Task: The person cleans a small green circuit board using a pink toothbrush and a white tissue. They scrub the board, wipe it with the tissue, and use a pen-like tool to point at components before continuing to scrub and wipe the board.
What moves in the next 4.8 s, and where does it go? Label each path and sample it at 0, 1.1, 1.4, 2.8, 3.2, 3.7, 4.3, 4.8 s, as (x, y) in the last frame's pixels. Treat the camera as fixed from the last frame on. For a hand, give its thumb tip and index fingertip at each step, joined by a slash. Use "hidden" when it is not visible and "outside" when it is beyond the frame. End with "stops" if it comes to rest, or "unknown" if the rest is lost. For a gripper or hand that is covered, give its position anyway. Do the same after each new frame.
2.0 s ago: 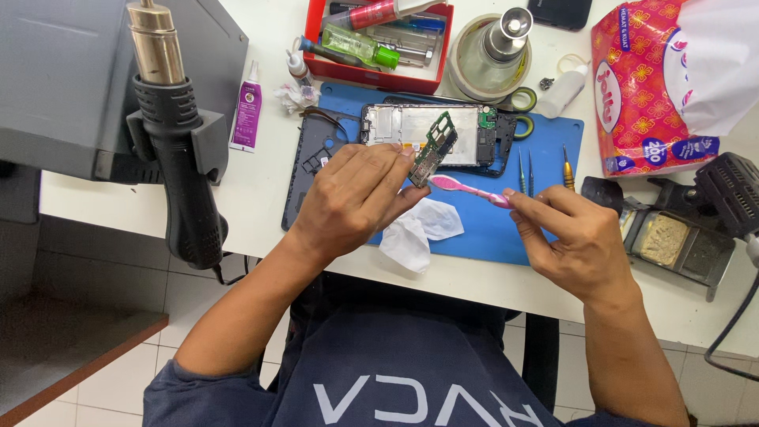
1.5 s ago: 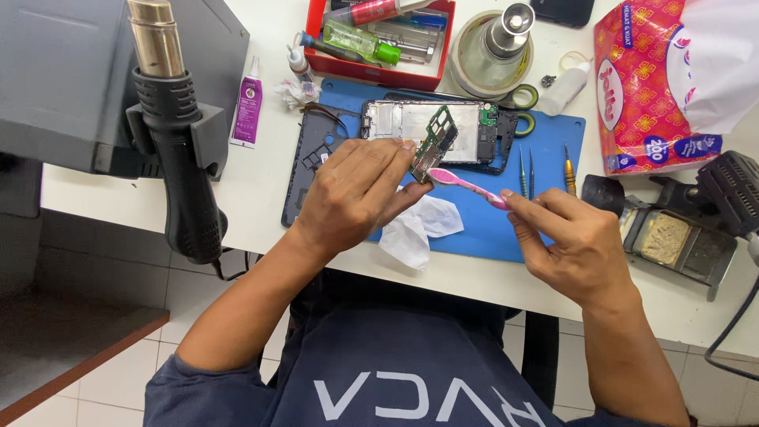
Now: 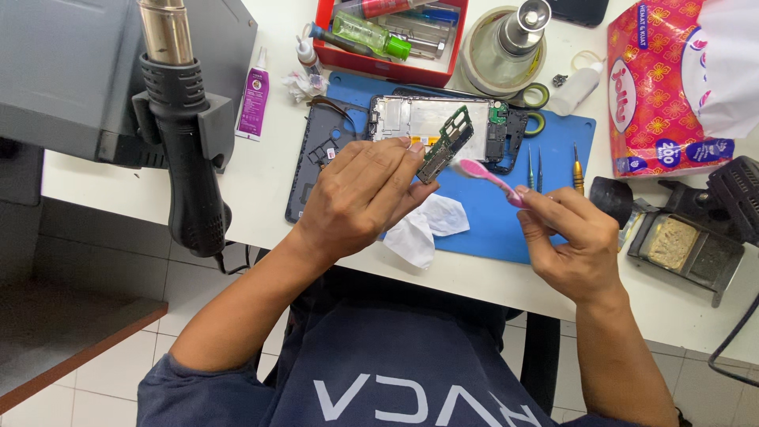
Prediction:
small green circuit board: (445, 145) (436, 145) (441, 145) (459, 161) (462, 164) (414, 137) (435, 177) (425, 170)
pink toothbrush: (510, 192) (489, 204) (522, 183) (533, 106) (501, 101) (485, 188) (494, 173) (490, 200)
left hand: (437, 178)/(418, 153) (435, 185)/(411, 152) (436, 185)/(412, 154) (459, 206)/(437, 161) (466, 191)/(461, 132) (428, 162)/(402, 97) (447, 199)/(431, 135) (433, 200)/(417, 131)
right hand: (521, 209)/(516, 193) (509, 210)/(507, 191) (525, 199)/(524, 183) (492, 154)/(492, 149) (480, 142)/(476, 136) (501, 203)/(494, 181) (513, 189)/(508, 167) (512, 214)/(504, 197)

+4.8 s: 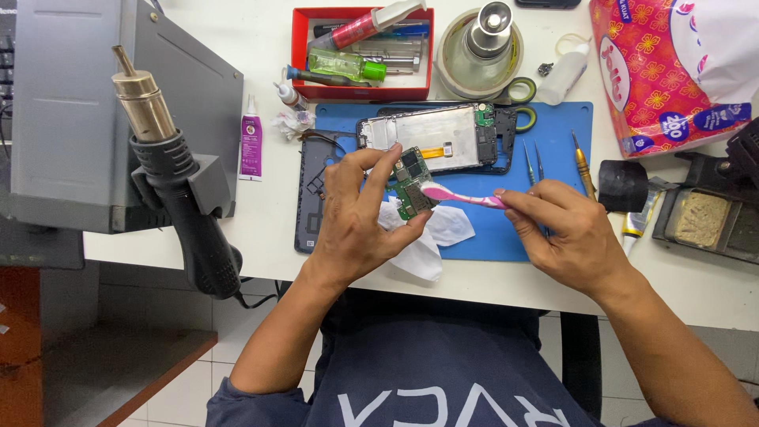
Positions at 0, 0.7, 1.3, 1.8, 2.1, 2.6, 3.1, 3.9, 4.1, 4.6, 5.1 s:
small green circuit board: (413, 183) (431, 189) (430, 160) (420, 149) (416, 177) (418, 203) (411, 212) (420, 221) (419, 224) (415, 222) (414, 220)
pink toothbrush: (486, 200) (490, 166) (545, 59) (569, 72) (496, 213) (488, 191) (492, 195) (482, 199) (487, 198) (474, 198) (518, 165)
left hand: (427, 209)/(397, 148) (439, 215)/(389, 146) (443, 190)/(405, 121) (437, 179)/(383, 108) (434, 206)/(377, 129) (426, 228)/(365, 154) (424, 240)/(375, 168) (427, 247)/(378, 174) (423, 253)/(380, 179) (422, 257)/(376, 180) (419, 250)/(374, 169)
right hand: (510, 211)/(499, 195) (508, 184)/(499, 164) (570, 93)/(563, 66) (582, 113)/(569, 94) (516, 223)/(498, 203) (520, 198)/(493, 187) (522, 193)/(488, 187) (524, 186)/(493, 181) (539, 182)/(500, 177) (522, 185)/(487, 187) (545, 170)/(528, 159)

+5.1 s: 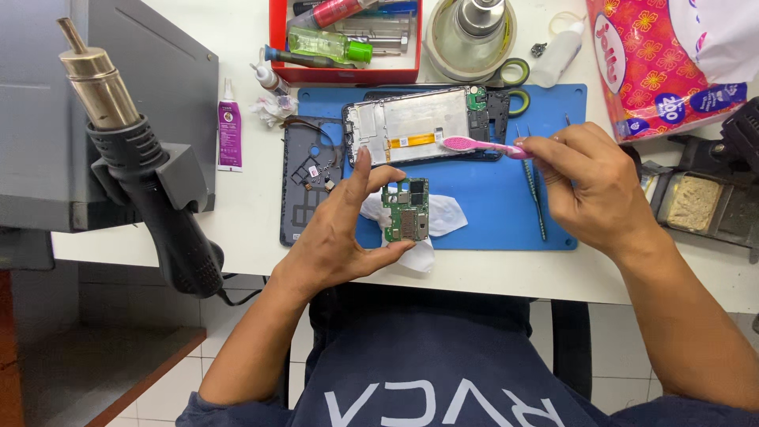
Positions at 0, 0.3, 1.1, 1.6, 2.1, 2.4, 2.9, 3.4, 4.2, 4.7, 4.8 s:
small green circuit board: (406, 210) (406, 209) (406, 216) (401, 226) (396, 223) (394, 217) (398, 222) (389, 209) (381, 205) (384, 198) (390, 190)
pink toothbrush: (512, 151) (505, 163) (480, 169) (482, 153) (481, 150) (462, 181) (461, 176) (471, 161) (496, 150) (483, 160) (483, 157)
left hand: (410, 241)/(362, 156) (411, 242)/(365, 155) (408, 245)/(370, 160) (406, 259)/(377, 177) (398, 250)/(358, 165) (399, 246)/(359, 160) (400, 251)/(357, 167) (401, 236)/(331, 156) (394, 229)/(312, 166) (395, 220)/(328, 167) (400, 210)/(337, 157)
right hand: (540, 155)/(522, 145) (540, 165)/(520, 156) (521, 148)/(497, 153) (527, 133)/(489, 147) (530, 125)/(495, 133) (518, 143)/(480, 150) (519, 145)/(478, 156) (522, 146)/(489, 150) (527, 146)/(511, 143) (509, 157)/(498, 150) (505, 156)/(495, 150)

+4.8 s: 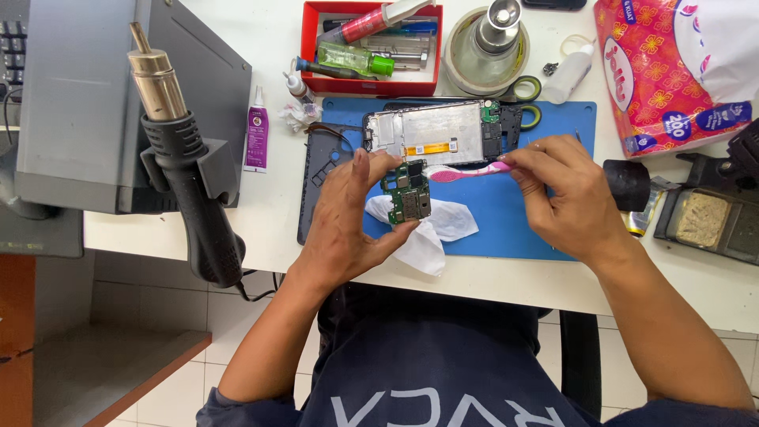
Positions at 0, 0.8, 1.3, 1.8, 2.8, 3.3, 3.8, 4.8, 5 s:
small green circuit board: (407, 192) (448, 153) (445, 163) (442, 169) (440, 171) (448, 179) (443, 173) (444, 169) (437, 168)
pink toothbrush: (495, 167) (529, 136) (518, 148) (514, 152) (509, 156) (512, 150) (511, 163) (506, 172) (529, 150)
left hand: (414, 215)/(360, 157) (446, 184)/(407, 95) (447, 197)/(402, 102) (445, 201)/(404, 103) (446, 202)/(405, 108) (450, 206)/(406, 116) (444, 205)/(397, 115) (448, 208)/(396, 124) (444, 201)/(383, 119)
right hand: (516, 167)/(506, 161) (549, 145)/(533, 147) (540, 153)/(525, 156) (538, 156)/(521, 159) (529, 161)/(514, 160) (532, 152)/(519, 156) (529, 161)/(512, 164) (550, 174)/(517, 165) (565, 154)/(539, 146)

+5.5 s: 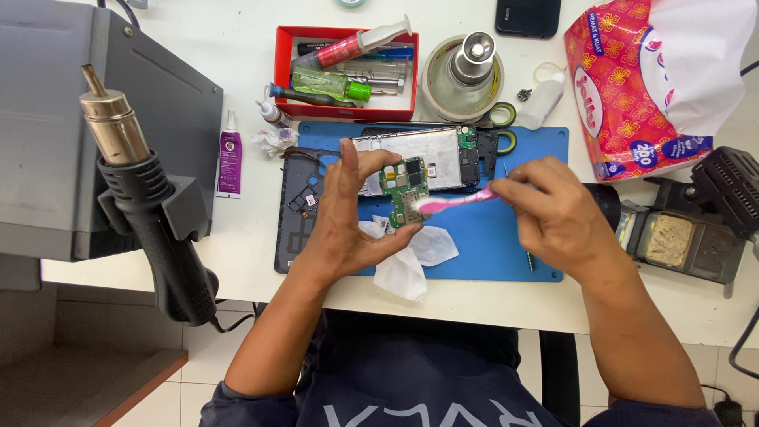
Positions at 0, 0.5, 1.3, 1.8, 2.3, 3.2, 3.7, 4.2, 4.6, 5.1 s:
pink toothbrush: (482, 196) (493, 177) (484, 193) (487, 192) (485, 193) (500, 184) (490, 190) (484, 197) stops
left hand: (422, 221)/(346, 146) (416, 229)/(333, 142) (421, 220)/(338, 137) (424, 221)/(344, 140) (425, 227)/(340, 144) (419, 206)/(351, 166) (419, 205)/(346, 166) (418, 206)/(330, 158) (419, 205)/(333, 158) (419, 204)/(336, 164)
right hand: (523, 193)/(492, 186) (528, 178)/(506, 173) (524, 180)/(498, 179) (519, 184)/(499, 180) (519, 182)/(495, 178) (518, 186)/(507, 180) (523, 192)/(498, 186) (518, 202)/(491, 194) (509, 207)/(488, 199) (508, 203)/(487, 195)

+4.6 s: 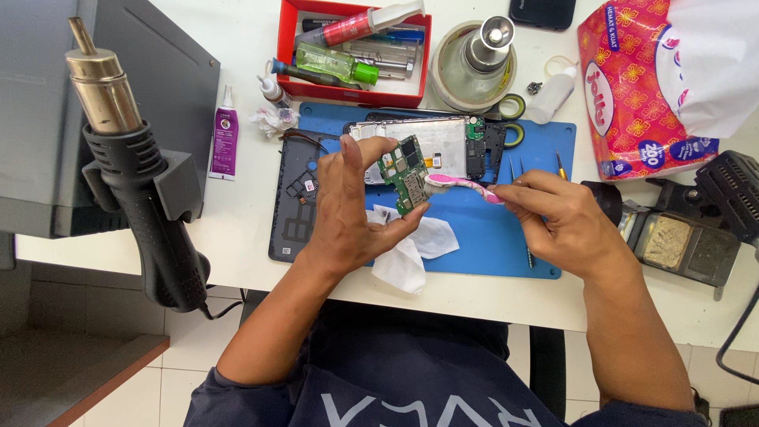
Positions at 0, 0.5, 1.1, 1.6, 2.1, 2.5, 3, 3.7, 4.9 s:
left hand: (423, 197)/(342, 142) (423, 196)/(345, 148) (423, 192)/(341, 146) (423, 189)/(356, 158) (423, 188)/(376, 169) (419, 185)/(365, 162) (422, 188)/(386, 178) (424, 189)/(347, 161) (425, 194)/(333, 149)
right hand: (512, 203)/(491, 194) (512, 199)/(491, 190) (511, 202)/(492, 192) (523, 195)/(500, 185) (521, 190)/(498, 180) (519, 194)/(494, 185) (514, 187)/(496, 178) (506, 201)/(491, 194) (511, 197)/(493, 187)

